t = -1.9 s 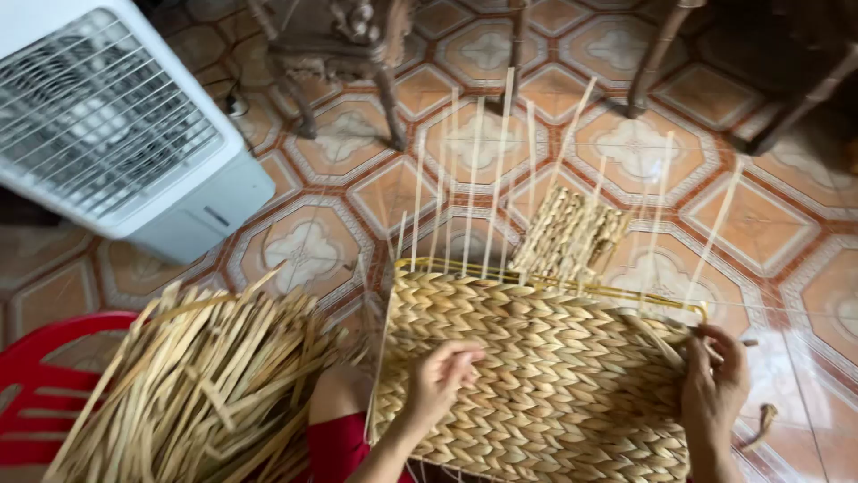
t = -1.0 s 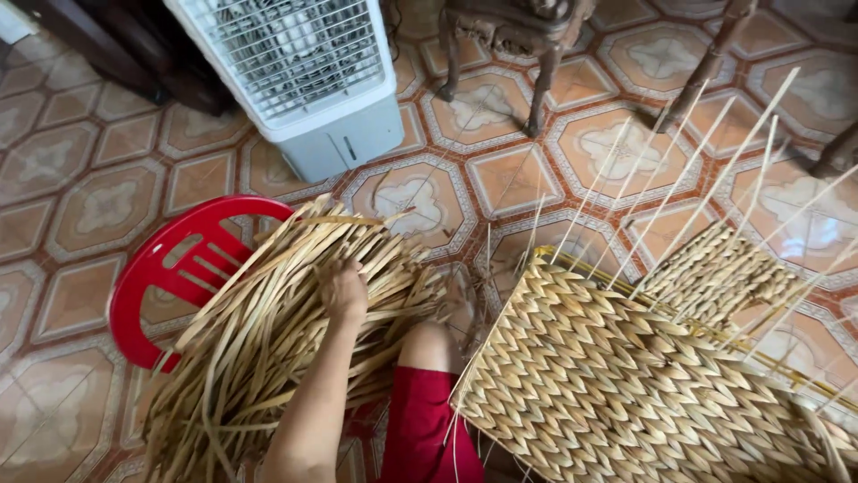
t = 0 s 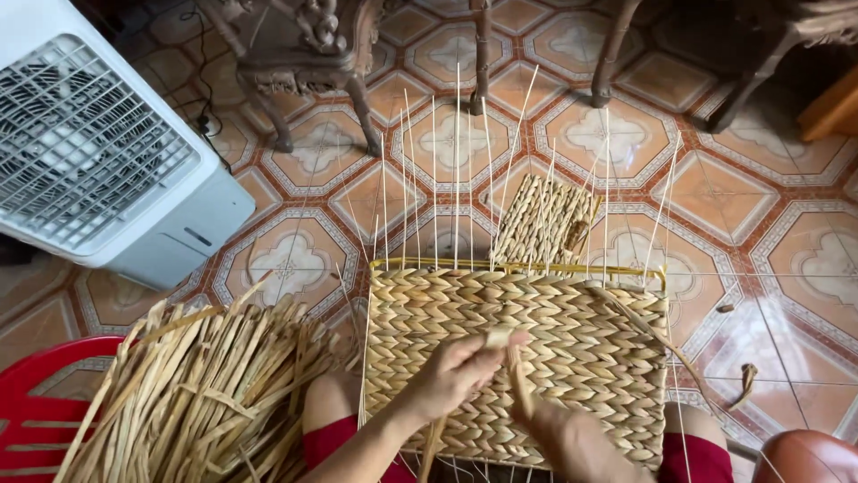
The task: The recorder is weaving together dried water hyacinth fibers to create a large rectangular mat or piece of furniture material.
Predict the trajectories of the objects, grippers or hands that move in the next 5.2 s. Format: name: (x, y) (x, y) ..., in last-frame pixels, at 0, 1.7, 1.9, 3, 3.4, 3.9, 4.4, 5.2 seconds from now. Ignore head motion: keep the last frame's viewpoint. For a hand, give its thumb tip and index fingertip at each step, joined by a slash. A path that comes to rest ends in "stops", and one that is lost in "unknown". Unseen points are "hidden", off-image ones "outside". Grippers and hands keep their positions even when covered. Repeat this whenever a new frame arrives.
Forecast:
woven water hyacinth panel on wire frame: (516, 365) (502, 365) (505, 365) (501, 368) stops
dried water hyacinth strand: (507, 349) (838, 417) (794, 355) (751, 361) (657, 307) (659, 256) (674, 369) (758, 347)
left hand: (501, 363)/(529, 359) (593, 279)/(585, 278) (593, 282)/(587, 276) (584, 278)/(581, 271) (607, 289)/(605, 290) (595, 278)/(594, 272) (611, 281)/(613, 285) (616, 287)/(613, 284)
right hand: (559, 397)/(554, 374) (807, 270)/(799, 253) (648, 295)/(650, 269) (612, 295)/(623, 287) (659, 288)/(663, 280) (642, 270)/(629, 271) (664, 297)/(665, 295) (637, 292)/(633, 281)

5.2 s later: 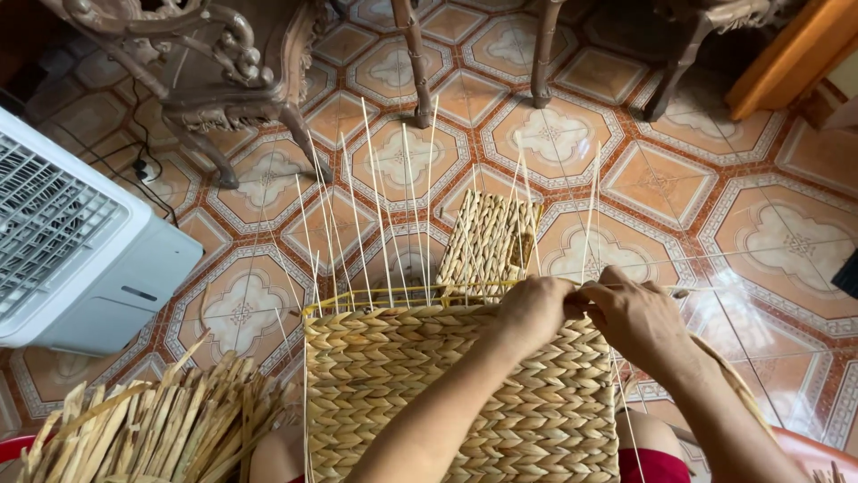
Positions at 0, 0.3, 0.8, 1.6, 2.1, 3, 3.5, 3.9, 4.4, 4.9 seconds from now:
dried water hyacinth strand: (711, 356) (697, 267) (715, 310) (619, 311) (630, 339) (606, 329) (620, 354) (636, 349) (651, 346) (663, 366)
left hand: (571, 304)/(567, 300) (559, 301)/(558, 292) (571, 300)/(568, 300) (568, 298)/(564, 287) (602, 336)/(589, 329) (609, 341)/(585, 325) (588, 328)/(576, 334) (582, 313)/(568, 294) (611, 313)/(603, 287) (600, 296)/(598, 290)
right hand: (590, 309)/(585, 297) (598, 301)/(589, 297) (623, 296)/(608, 297) (633, 351)/(636, 343) (631, 310)/(629, 299) (614, 331)/(614, 320) (605, 310)/(587, 311) (649, 285)/(639, 291) (663, 275)/(655, 264) (615, 291)/(614, 288)

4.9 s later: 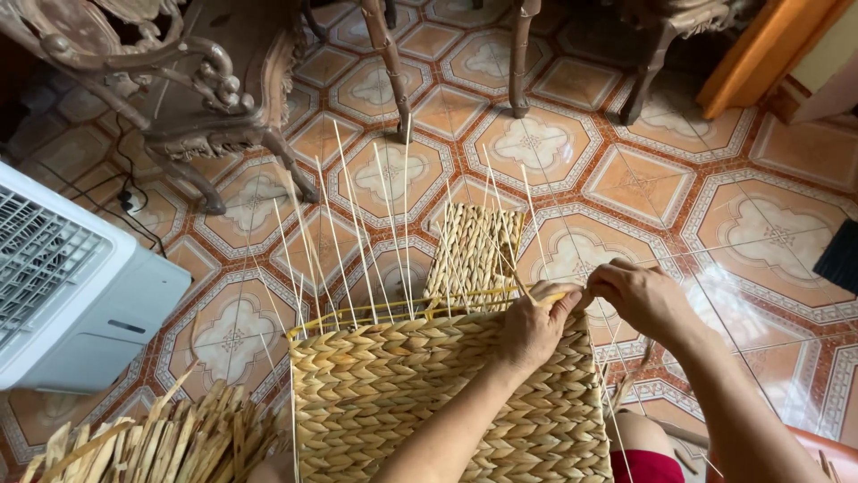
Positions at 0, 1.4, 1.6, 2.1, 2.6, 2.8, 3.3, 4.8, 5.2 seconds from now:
dried water hyacinth strand: (643, 356) (566, 294) (565, 294) (567, 290) (574, 289) (571, 290) (570, 290) (551, 358) (522, 344)
left hand: (577, 292)/(575, 286) (544, 299)/(545, 298) (551, 296)/(547, 297) (553, 288)/(546, 292) (563, 292)/(558, 294) (557, 295)/(551, 290) (564, 296)/(550, 282) (533, 383)/(525, 374) (498, 378)/(497, 365)
right hand: (594, 286)/(593, 283) (573, 301)/(555, 300) (577, 304)/(564, 299) (572, 304)/(558, 295) (568, 299)/(557, 293) (566, 299)/(555, 289) (570, 295)/(561, 287) (580, 296)/(577, 295) (590, 288)/(586, 273)

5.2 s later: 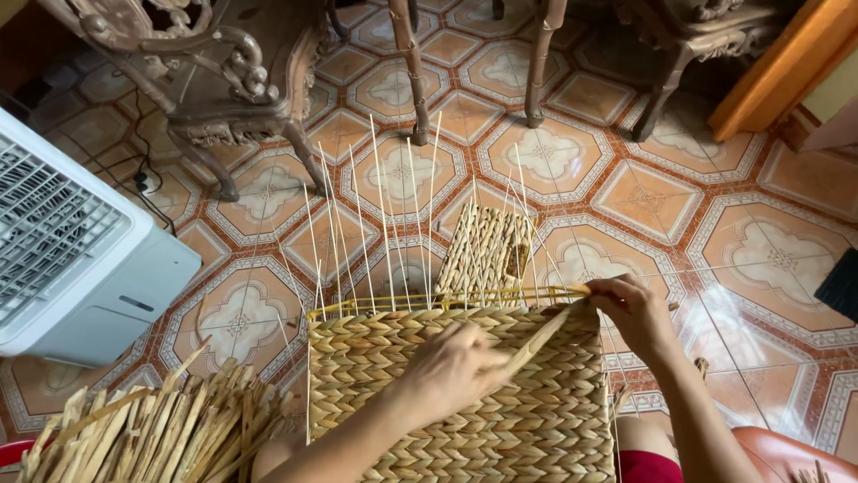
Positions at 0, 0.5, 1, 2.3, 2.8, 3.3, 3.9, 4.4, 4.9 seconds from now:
woven water hyacinth panel on wire frame: (459, 401) (454, 404) (455, 407) (474, 386) (495, 376) (509, 371) (452, 410) stops
dried water hyacinth strand: (530, 349) (563, 309) (509, 399) (439, 407) (439, 407) (439, 407) (439, 407) (439, 407) hidden
dried water hyacinth strand: hidden hidden hidden hidden (185, 447) (166, 393) (321, 343) (394, 374) (394, 370)
left hand: (503, 383)/(501, 369) (583, 306)/(579, 306) (522, 305)/(513, 306) (246, 430)/(247, 419) (214, 404)/(210, 402) (152, 300)/(174, 286) (472, 310)/(483, 306) (559, 297)/(556, 293) (557, 309)/(555, 302)
right hand: (596, 300)/(592, 285) (585, 295)/(583, 291) (575, 294)/(576, 298) unknown

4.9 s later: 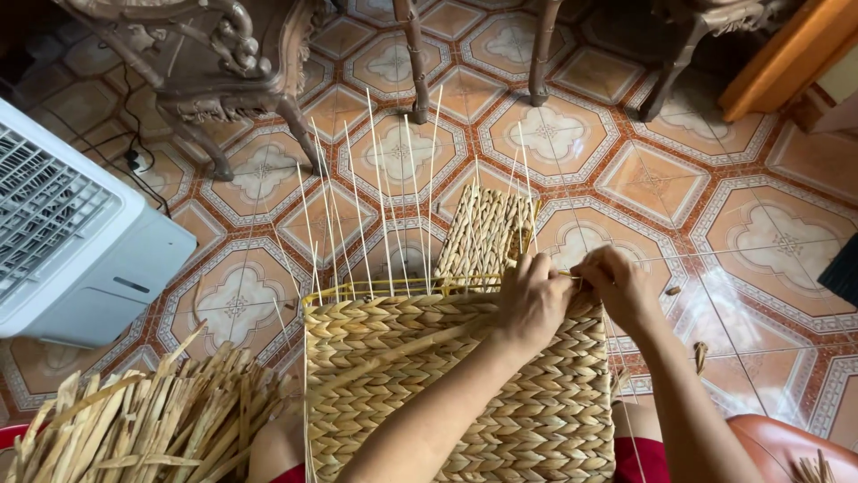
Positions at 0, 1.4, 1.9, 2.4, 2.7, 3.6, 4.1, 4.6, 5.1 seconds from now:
dried water hyacinth strand: hidden (546, 200) (494, 349) (376, 323) (420, 224) (510, 396) (503, 390) (441, 323) (458, 350)
dried water hyacinth strand: (402, 352) (411, 363) (395, 364) (394, 365) (378, 336) (362, 346) (381, 359) (450, 285) (514, 245)
left hand: (570, 291)/(568, 284) (561, 286)/(558, 286) (512, 294)/(499, 292) (510, 283)/(516, 276) (541, 292)/(524, 287) (530, 306)/(526, 272) (521, 320)/(506, 283) (464, 268)/(473, 286) (516, 274)/(524, 277)
right hand: (586, 270)/(587, 268) (562, 272)/(566, 270) (553, 278)/(557, 271) (542, 296)/(538, 279) (541, 281)/(545, 271) (539, 285)/(536, 281) (538, 280)/(541, 270) (526, 284)/(526, 278) (541, 277)/(537, 267)

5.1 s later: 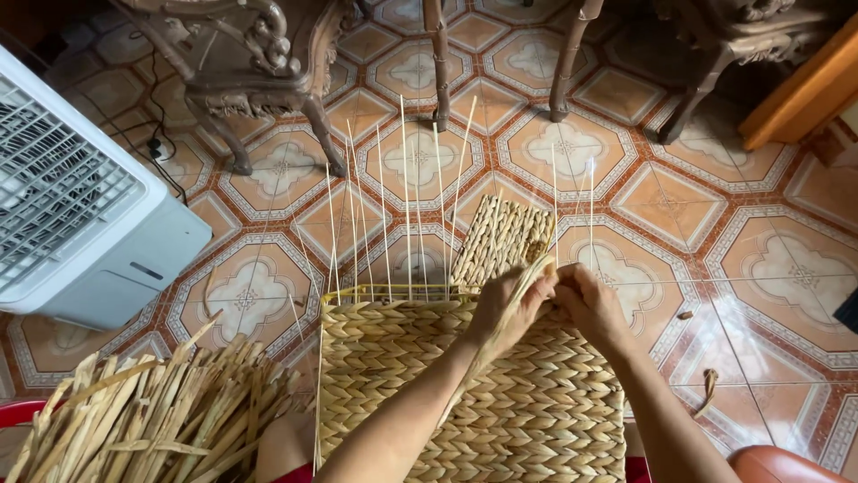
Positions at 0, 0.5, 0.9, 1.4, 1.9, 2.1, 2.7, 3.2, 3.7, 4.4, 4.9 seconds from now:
dried water hyacinth strand: (483, 356) (466, 374) (411, 313) (429, 286) (416, 362) (392, 324) (491, 334) (502, 305) (472, 339) (500, 318) (429, 335)
dried water hyacinth strand: (536, 255) (506, 305) (438, 344) (402, 272) (408, 312) (345, 333) (364, 358) (357, 359) (387, 264) (398, 339) (389, 352)
left hand: (539, 284)/(546, 288) (486, 305)/(480, 300) (509, 314)/(513, 303) (524, 303)/(514, 294) (519, 276)/(532, 276) (512, 290)/(513, 258) (495, 314)/(480, 310) (492, 306)/(493, 304) (491, 271)/(482, 282) (491, 302)/(488, 282) (487, 330)/(494, 303)
right hand: (562, 289)/(559, 279) (548, 293)/(551, 287) (555, 294)/(554, 281) (540, 294)/(546, 284) (549, 288)/(541, 281) (532, 294)/(533, 291) (527, 296)/(535, 292) (518, 310)/(515, 296) (518, 297)/(522, 292) (517, 294)/(514, 288) (525, 288)/(530, 278)

